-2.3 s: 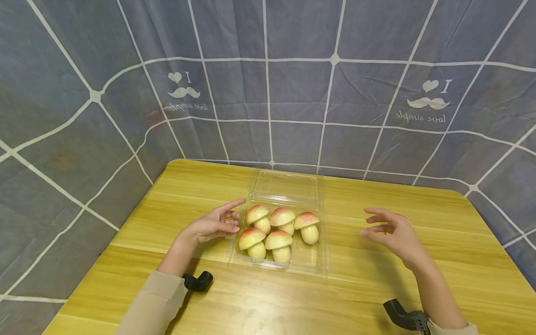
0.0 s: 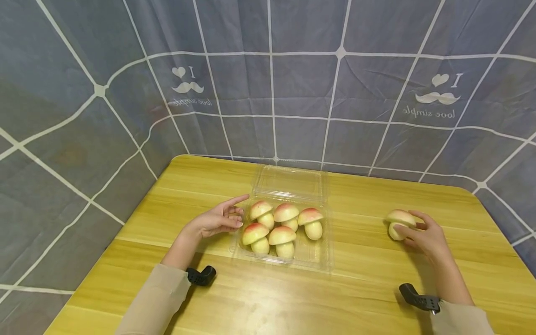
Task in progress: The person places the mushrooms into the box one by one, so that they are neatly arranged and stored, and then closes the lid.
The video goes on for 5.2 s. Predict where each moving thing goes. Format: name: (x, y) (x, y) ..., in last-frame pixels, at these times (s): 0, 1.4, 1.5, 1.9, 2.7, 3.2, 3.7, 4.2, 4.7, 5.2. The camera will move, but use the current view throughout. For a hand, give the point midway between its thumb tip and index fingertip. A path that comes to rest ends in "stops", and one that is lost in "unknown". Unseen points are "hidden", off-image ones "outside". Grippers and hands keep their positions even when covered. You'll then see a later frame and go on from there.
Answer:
yellow mushroom with red-tinged cap: (399, 223) (364, 218) (360, 218) (349, 218) (329, 223) (323, 225) (316, 230) (312, 235) (311, 237) (311, 240)
right hand: (401, 220) (365, 213) (361, 213) (350, 215) (330, 220) (322, 223) (315, 227) (310, 233) (307, 237) (306, 238)

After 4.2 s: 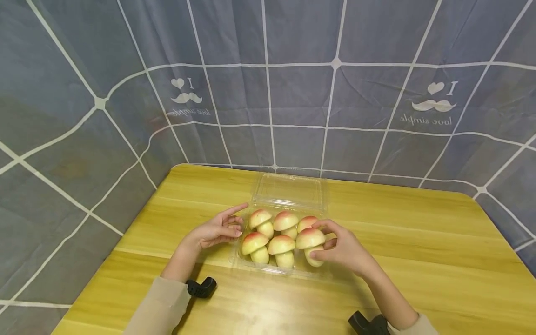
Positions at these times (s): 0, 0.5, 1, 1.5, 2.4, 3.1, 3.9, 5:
left hand: (241, 219) (241, 219) (241, 219) (241, 219) (241, 219) (241, 220) (241, 219) (238, 201)
right hand: (308, 243) (306, 247) (305, 248) (305, 248) (303, 250) (306, 247) (314, 243) (342, 209)

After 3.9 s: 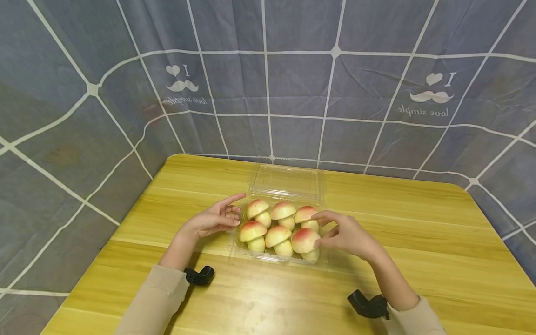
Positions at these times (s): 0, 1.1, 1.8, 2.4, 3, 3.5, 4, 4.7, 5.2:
clear plastic box with hinged lid: (282, 216) (282, 216) (282, 216) (282, 216) (283, 214) (284, 205) (284, 203) (284, 205) (283, 213)
left hand: (239, 209) (235, 191) (241, 181) (244, 183) (245, 184) (244, 181) (245, 182) (244, 187) (242, 189)
right hand: (311, 232) (338, 200) (334, 190) (325, 192) (323, 192) (324, 191) (325, 196) (323, 202) (321, 203)

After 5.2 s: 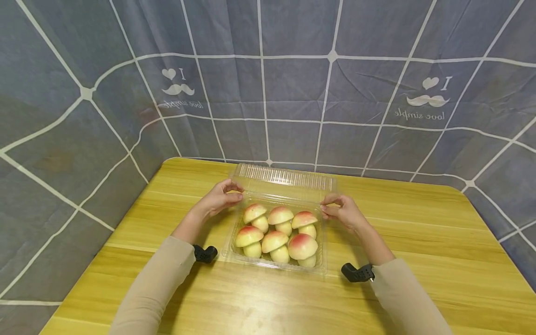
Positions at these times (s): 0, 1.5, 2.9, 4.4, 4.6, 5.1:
clear plastic box with hinged lid: (281, 218) (279, 230) stops
left hand: (240, 193) (235, 203) (235, 207) (229, 227) stops
right hand: (319, 207) (322, 209) (322, 225) (321, 243) stops

